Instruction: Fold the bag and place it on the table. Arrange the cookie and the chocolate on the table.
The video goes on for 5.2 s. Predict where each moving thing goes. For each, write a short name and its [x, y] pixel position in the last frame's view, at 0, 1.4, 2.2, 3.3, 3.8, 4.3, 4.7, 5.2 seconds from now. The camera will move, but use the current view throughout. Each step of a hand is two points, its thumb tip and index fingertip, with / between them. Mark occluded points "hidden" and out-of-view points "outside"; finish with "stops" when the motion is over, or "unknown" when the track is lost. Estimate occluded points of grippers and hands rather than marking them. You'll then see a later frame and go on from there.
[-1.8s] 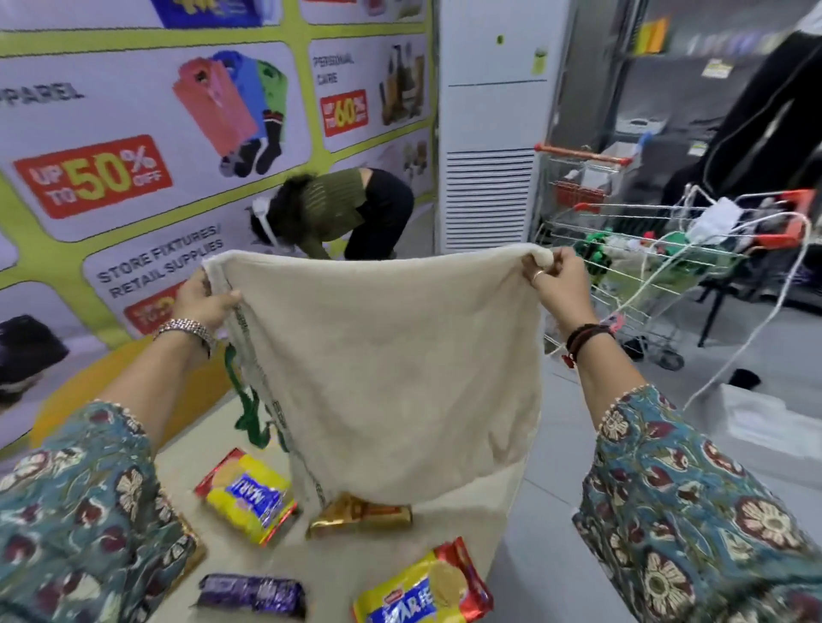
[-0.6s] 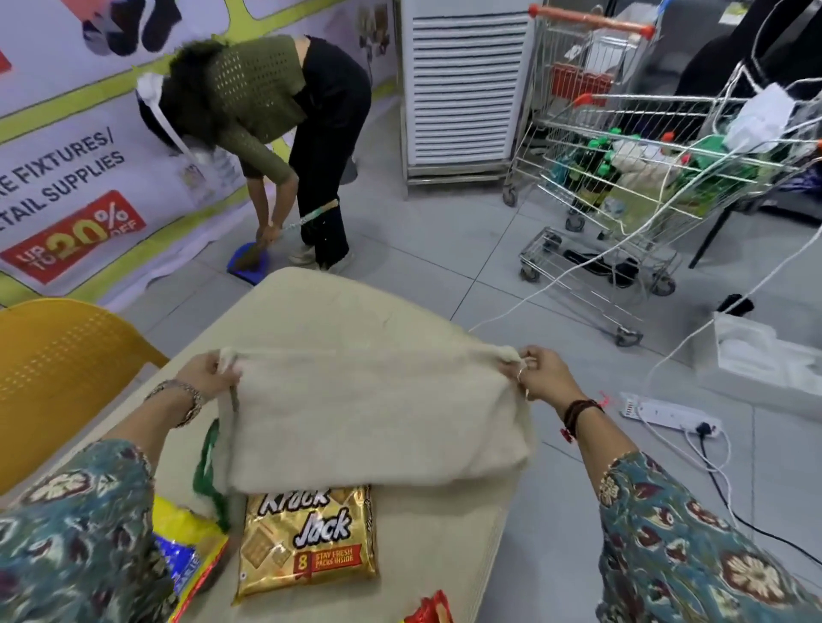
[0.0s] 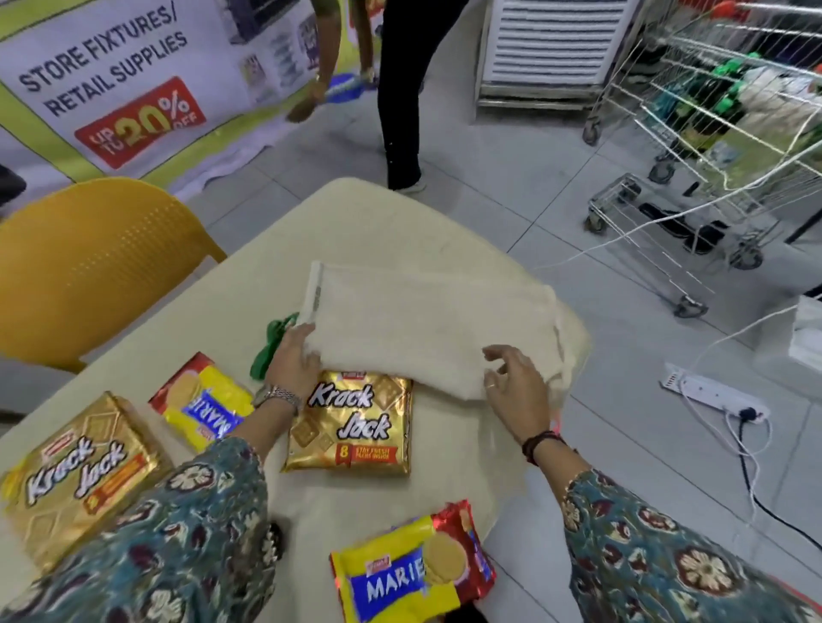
cream cloth bag with green drawstring: [434, 328] [355, 370] stops
stack of yellow Marie biscuit packs: [411, 569] [224, 550] [209, 393] [146, 442] outside outside outside outside
yellow Marie biscuit pack: [205, 406] [205, 406] [205, 406] [112, 499] hidden hidden hidden hidden
purple Hide & Seek chocolate biscuit pack: [274, 540] [274, 540] [274, 540] [274, 540] [274, 540] [274, 540] [274, 540] [234, 514]
left hand: [315, 353]/[311, 329] [136, 601]/[128, 555] [137, 379]/[148, 361] [13, 498]/[7, 471] outside outside outside [144, 573]/[151, 519]
right hand: [491, 375]/[485, 354] [228, 615]/[277, 562] [180, 435]/[220, 431] [95, 492]/[164, 467] outside outside outside/[207, 602] [238, 564]/[255, 506]

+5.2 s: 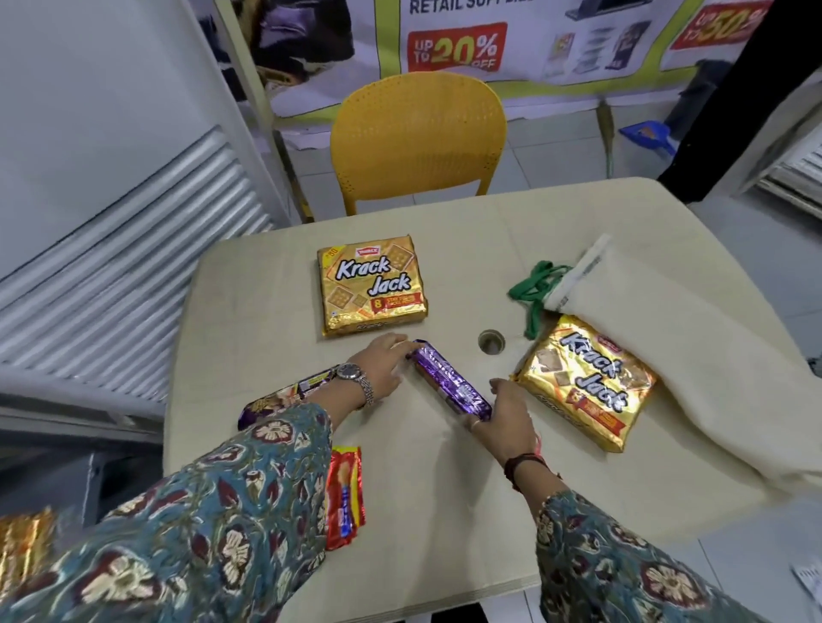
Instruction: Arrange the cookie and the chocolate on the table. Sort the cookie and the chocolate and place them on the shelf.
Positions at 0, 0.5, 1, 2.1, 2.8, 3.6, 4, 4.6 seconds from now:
purple Hide & Seek chocolate biscuit pack: [451, 380] [439, 377] [294, 383] [297, 394] [289, 391] [294, 405] stops
purple Hide & Seek chocolate biscuit pack: [290, 397] [290, 397] [290, 397] [300, 408] [293, 408] [297, 418] stops
left hand: [399, 373]/[416, 341] [400, 371]/[410, 346] [265, 416]/[254, 381] [267, 435]/[260, 389] [261, 425]/[259, 390] [261, 436]/[261, 385] [275, 399]/[270, 367] [469, 371]/[473, 360]
right hand: [466, 416]/[490, 385] [464, 401]/[464, 380] [341, 382]/[327, 362] [341, 393]/[323, 362] [338, 397]/[324, 369] [348, 413]/[326, 372] [379, 402]/[365, 359] [569, 414]/[573, 392]

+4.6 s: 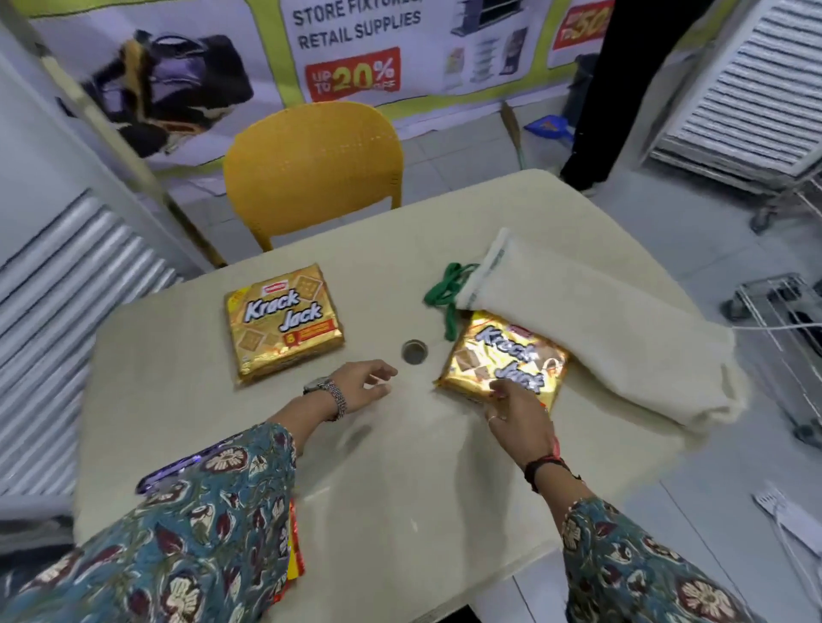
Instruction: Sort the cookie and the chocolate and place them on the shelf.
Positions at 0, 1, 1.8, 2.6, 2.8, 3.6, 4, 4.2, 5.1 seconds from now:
gold Krack Jack biscuit pack: [505, 364] [449, 400] [280, 314] [279, 309] [278, 309] outside outside outside outside
gold Krack Jack biscuit pack: [283, 321] [283, 321] [283, 321] [291, 340] [291, 341] [23, 518] outside outside outside
left hand: [388, 388]/[392, 376] [406, 438]/[396, 427] [250, 369]/[242, 365] [229, 323]/[240, 354] [244, 324]/[248, 348] outside unknown
right hand: [489, 408]/[491, 385] [482, 429]/[487, 424] [316, 320]/[327, 315] [300, 298]/[321, 310] [301, 310]/[318, 318] outside/[41, 450] outside unknown

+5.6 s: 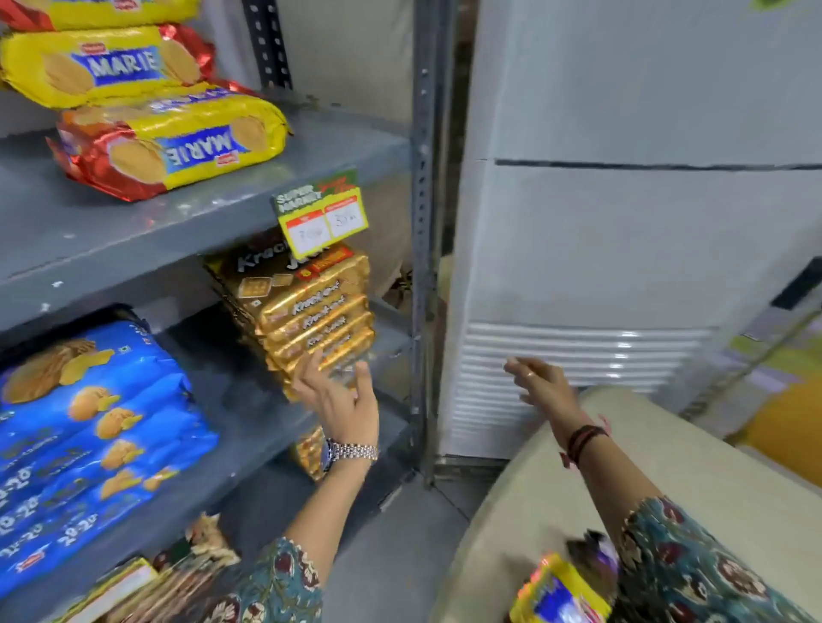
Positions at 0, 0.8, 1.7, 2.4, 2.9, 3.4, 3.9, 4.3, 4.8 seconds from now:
stack of yellow Marie biscuit packs: [559, 597] outside [534, 472] outside [123, 8] [99, 4] [97, 11] stops
yellow Marie biscuit pack: hidden hidden [477, 463] [195, 152] [218, 162] [203, 154] [202, 140] stops
purple Hide & Seek chocolate biscuit pack: [598, 555] [598, 555] [598, 555] [598, 555] [598, 555] [598, 555] [598, 555] [598, 555] [629, 585]
left hand: [365, 356]/[322, 348] outside/[568, 613] [415, 412]/[405, 413] outside outside/[19, 22] outside [333, 320]/[367, 326] [544, 492]/[559, 503] [613, 556]/[569, 530]
right hand: [507, 362]/[505, 365] outside [622, 415]/[574, 445] outside outside/[206, 22] outside/[282, 19] [571, 260]/[540, 299] [773, 540]/[759, 555] outside

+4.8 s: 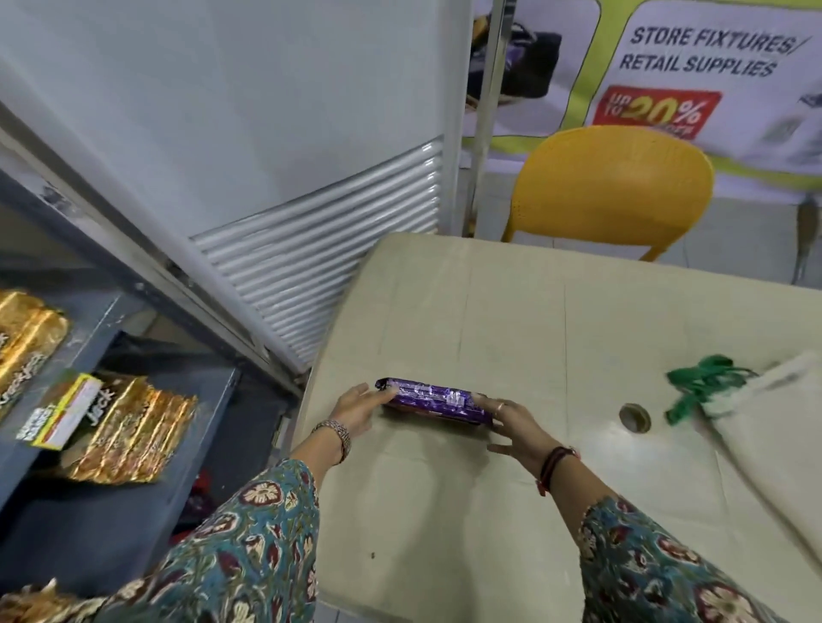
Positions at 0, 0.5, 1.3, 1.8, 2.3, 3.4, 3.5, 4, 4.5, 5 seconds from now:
purple Hide & Seek chocolate biscuit pack: [434, 398] [429, 399] [197, 385] hidden hidden hidden hidden hidden hidden hidden
purple Hide & Seek chocolate biscuit pack: [433, 414] [428, 414] [209, 450] hidden hidden hidden hidden hidden hidden hidden
left hand: [395, 392]/[371, 388] [402, 388]/[401, 391] [38, 456]/[52, 459] unknown
right hand: [470, 399]/[473, 410] [469, 394]/[464, 402] [233, 354]/[261, 351] unknown

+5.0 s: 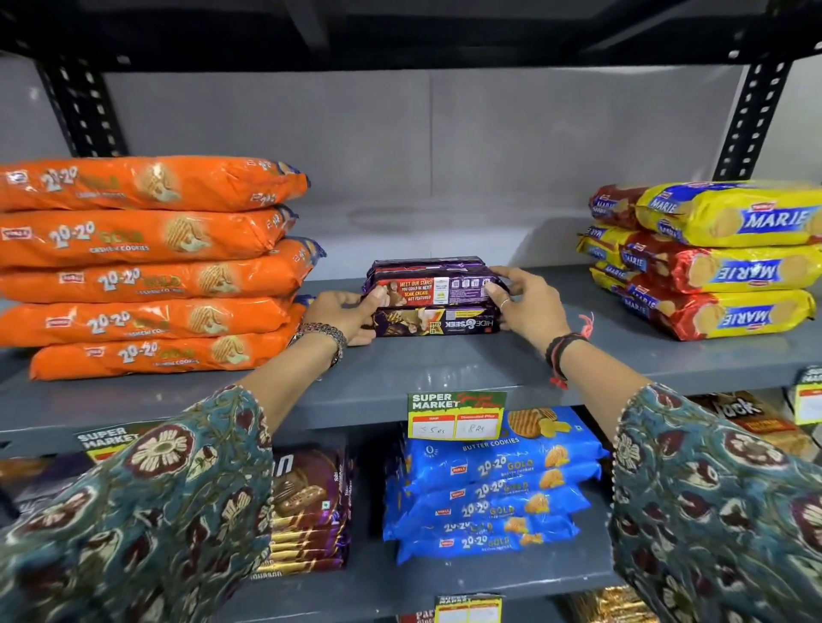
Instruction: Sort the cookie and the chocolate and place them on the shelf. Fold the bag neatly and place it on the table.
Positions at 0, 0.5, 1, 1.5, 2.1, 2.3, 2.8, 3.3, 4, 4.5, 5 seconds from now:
left hand: [384, 286]/[367, 303] [385, 286]/[363, 301] [422, 307]/[427, 296] outside unknown
right hand: [485, 283]/[488, 269] [486, 293]/[501, 270] [575, 320]/[585, 299] outside unknown

